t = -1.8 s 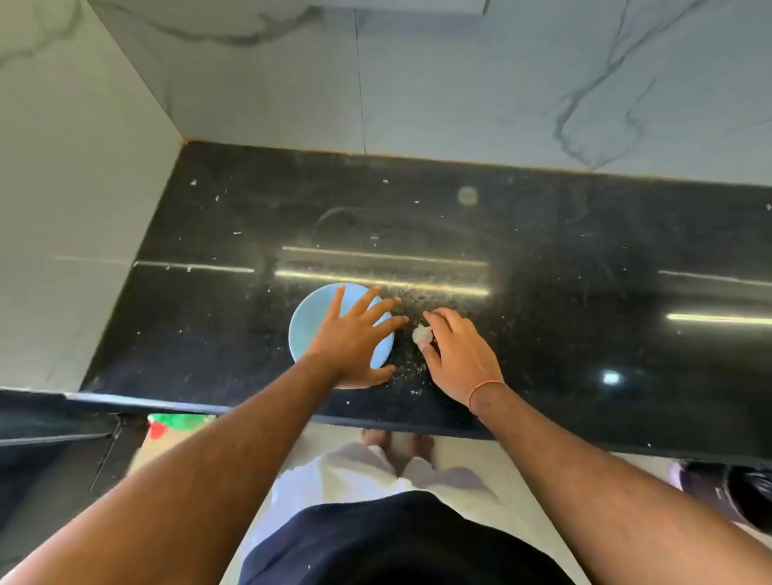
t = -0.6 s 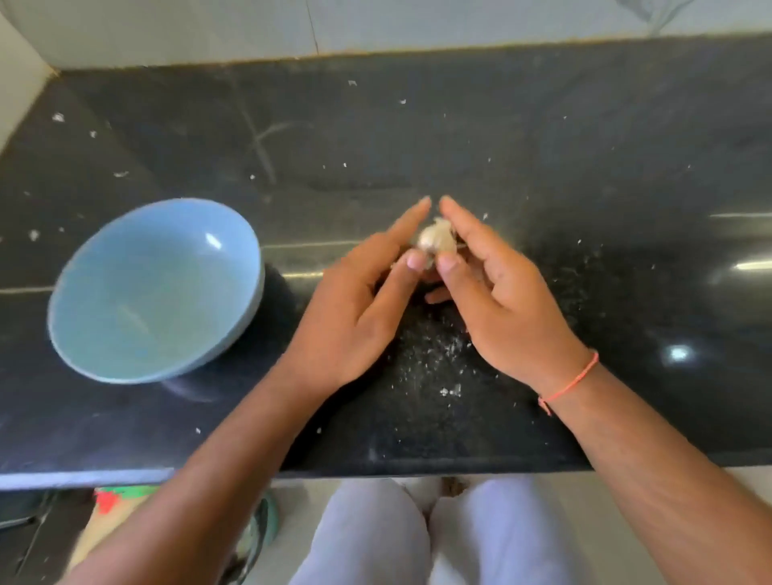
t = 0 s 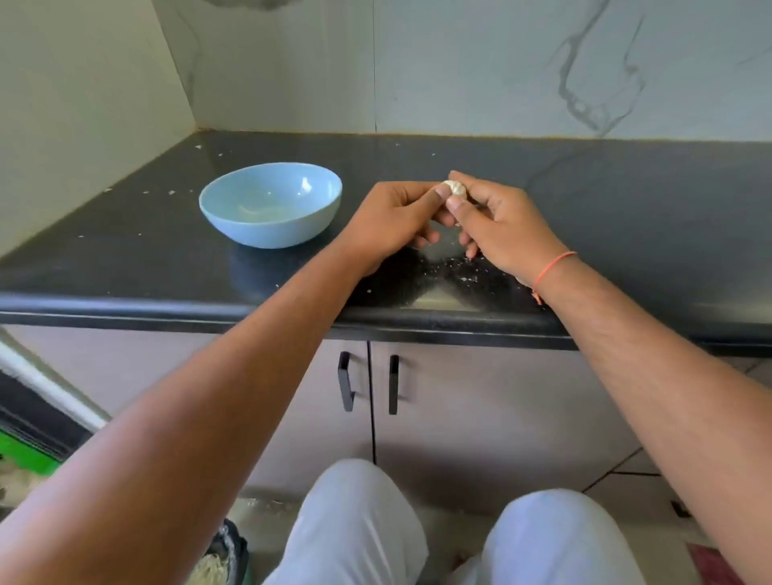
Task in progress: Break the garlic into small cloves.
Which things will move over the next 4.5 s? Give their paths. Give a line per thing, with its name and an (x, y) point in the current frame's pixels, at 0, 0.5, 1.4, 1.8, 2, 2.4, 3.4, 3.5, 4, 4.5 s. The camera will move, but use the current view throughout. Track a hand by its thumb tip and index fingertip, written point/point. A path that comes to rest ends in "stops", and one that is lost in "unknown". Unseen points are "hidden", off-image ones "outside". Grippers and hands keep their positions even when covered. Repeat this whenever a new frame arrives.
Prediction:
white garlic bulb: (455, 189) (446, 199) (435, 189) (441, 189) (446, 192) (450, 192) (450, 172) (452, 171) (451, 177) (450, 181)
left hand: (440, 190)/(454, 202) (447, 185)/(440, 210) (421, 165)/(432, 196) (422, 170)/(430, 194) (420, 178)/(427, 198) (425, 165)/(437, 198) (444, 165)/(442, 200) (447, 162)/(440, 202) (440, 162)/(462, 190) (433, 173)/(443, 205)
right hand: (452, 200)/(453, 172) (446, 206)/(440, 173) (441, 190)/(425, 165) (446, 194)/(433, 175) (452, 193)/(438, 177) (457, 194)/(445, 177) (449, 168)/(446, 196) (453, 165)/(441, 189) (447, 167)/(440, 207) (464, 162)/(462, 213)

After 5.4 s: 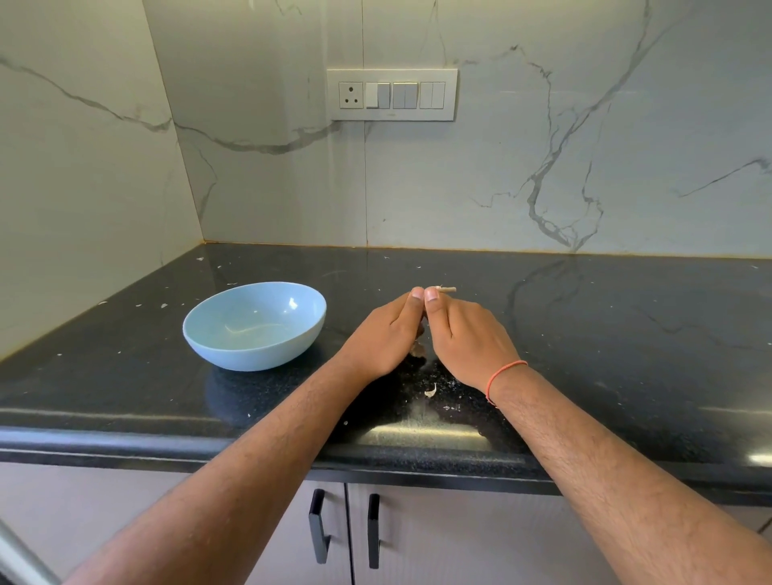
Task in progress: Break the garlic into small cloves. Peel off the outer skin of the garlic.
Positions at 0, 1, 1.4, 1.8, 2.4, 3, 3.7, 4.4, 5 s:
white garlic bulb: (429, 294) (440, 300) (434, 298) (422, 296) (417, 295) (415, 296) (420, 300) (443, 283) (430, 298)
left hand: (421, 282)/(436, 321) (416, 310)/(402, 338) (405, 296)/(417, 303) (429, 303)/(429, 304) (419, 306)/(425, 296) (420, 311)/(420, 294) (410, 292)/(409, 294) (397, 290)/(400, 296) (406, 290)/(415, 279)
right hand: (432, 289)/(423, 326) (449, 283)/(442, 324) (438, 286)/(431, 320) (432, 287)/(429, 323) (433, 282)/(423, 321) (422, 293)/(414, 298) (418, 306)/(410, 296) (442, 283)/(436, 279) (425, 303)/(431, 292)

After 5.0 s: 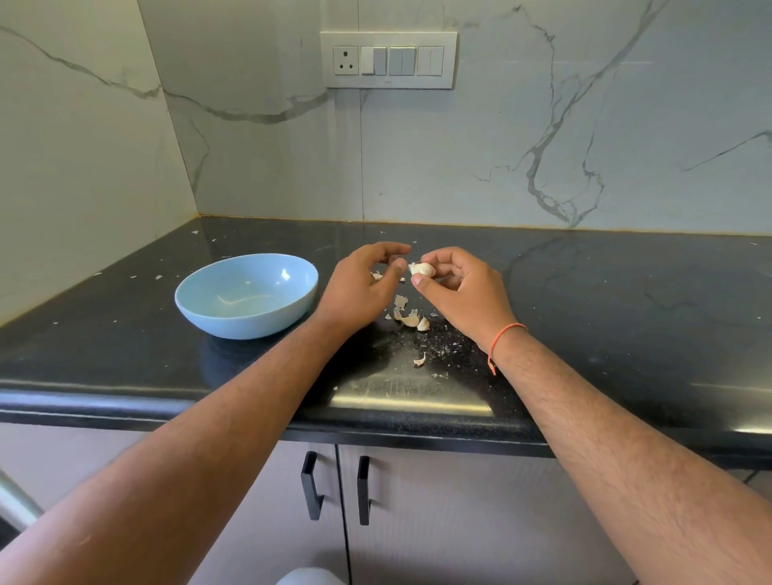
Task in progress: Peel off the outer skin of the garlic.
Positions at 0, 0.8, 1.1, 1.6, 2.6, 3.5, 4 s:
white garlic bulb: (422, 269) (413, 287) (410, 287) (413, 290) (412, 289) (413, 294) (421, 286)
left hand: (399, 261)/(408, 250) (412, 297)/(413, 281) (406, 288)/(413, 293) (394, 275)/(404, 292) (408, 289)/(411, 283) (405, 288)/(409, 288) (402, 287)/(402, 297)
right hand: (417, 275)/(424, 263) (411, 299)/(409, 269) (408, 300)/(410, 269) (412, 298)/(410, 272) (411, 303)/(411, 281) (406, 307)/(408, 286) (418, 288)/(414, 272)

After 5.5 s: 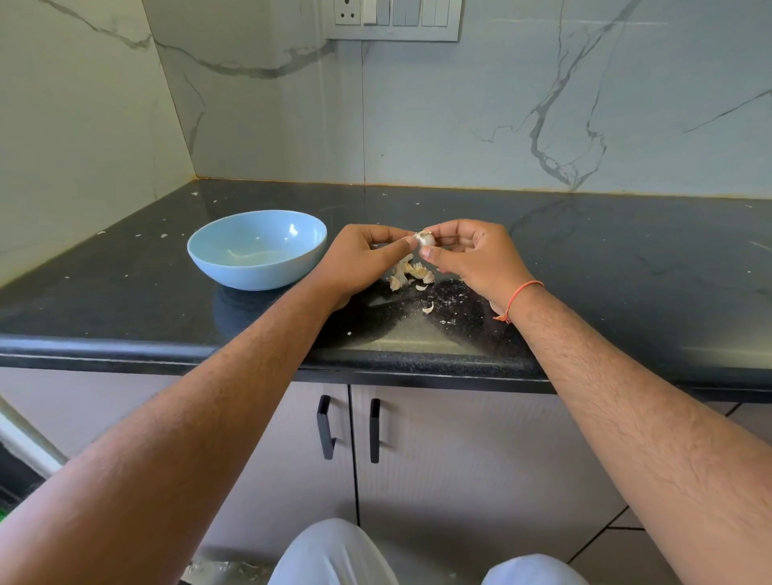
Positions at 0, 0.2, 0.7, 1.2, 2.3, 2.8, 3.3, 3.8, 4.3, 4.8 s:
white garlic bulb: (425, 240) (422, 242) (422, 240) (426, 240) (407, 238) (404, 236) (414, 231) (408, 224) (415, 222) (432, 229)
left hand: (411, 241)/(414, 239) (410, 246)/(411, 244) (409, 246)/(406, 247) (412, 252)/(410, 231) (397, 224)/(396, 261) (397, 218)/(395, 254) (405, 218)/(420, 247) (404, 213)/(412, 246) (401, 211)/(409, 248) (423, 226)/(423, 230)
right hand: (423, 254)/(425, 237) (420, 258)/(422, 240) (423, 251)/(424, 237) (427, 247)/(425, 233) (408, 239)/(422, 257) (406, 237)/(408, 251) (418, 225)/(419, 255) (414, 219)/(416, 243) (415, 226)/(418, 237) (424, 235)/(431, 230)

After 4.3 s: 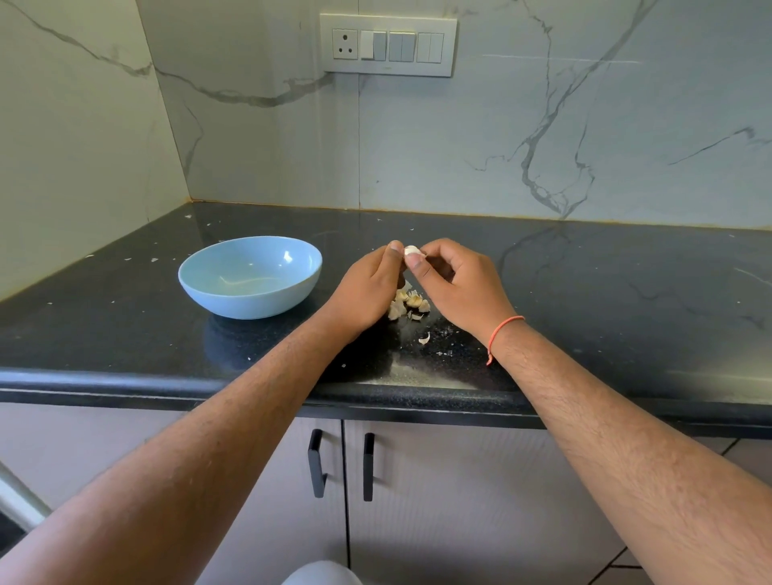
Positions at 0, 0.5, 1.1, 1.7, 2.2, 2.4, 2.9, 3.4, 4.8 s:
white garlic bulb: (411, 251) (428, 259) (422, 256) (418, 262) (417, 257) (416, 259) (421, 261) (434, 260) (416, 263)
left hand: (398, 240)/(405, 277) (419, 255)/(420, 259) (419, 260)/(422, 262) (417, 266)/(416, 265) (417, 264)/(411, 266) (419, 264)/(411, 268) (418, 261)/(410, 277) (416, 281)/(416, 274) (411, 256)/(417, 283)
right hand: (412, 256)/(415, 266) (420, 265)/(427, 260) (420, 276)/(421, 257) (418, 278)/(419, 263) (417, 276)/(416, 263) (418, 276)/(412, 262) (416, 269)/(410, 262) (429, 272)/(429, 260) (423, 261)/(431, 287)

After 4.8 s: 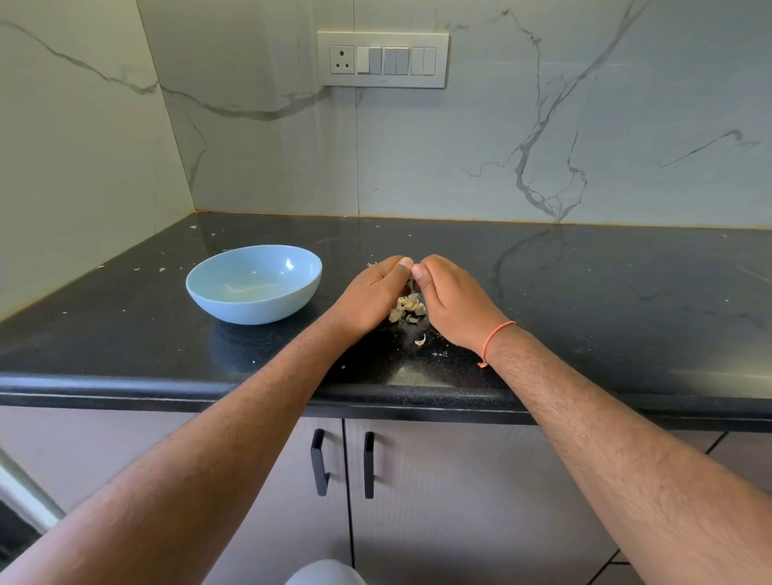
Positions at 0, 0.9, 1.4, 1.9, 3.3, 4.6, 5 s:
white garlic bulb: (411, 268) (418, 268) (416, 264) (412, 261) (417, 266) (422, 265) (445, 258)
right hand: (418, 266)/(426, 291) (419, 272)/(422, 293) (423, 267)/(426, 285) (419, 258)/(421, 284) (424, 260)/(424, 287) (428, 257)/(427, 286) (453, 251)/(434, 272)

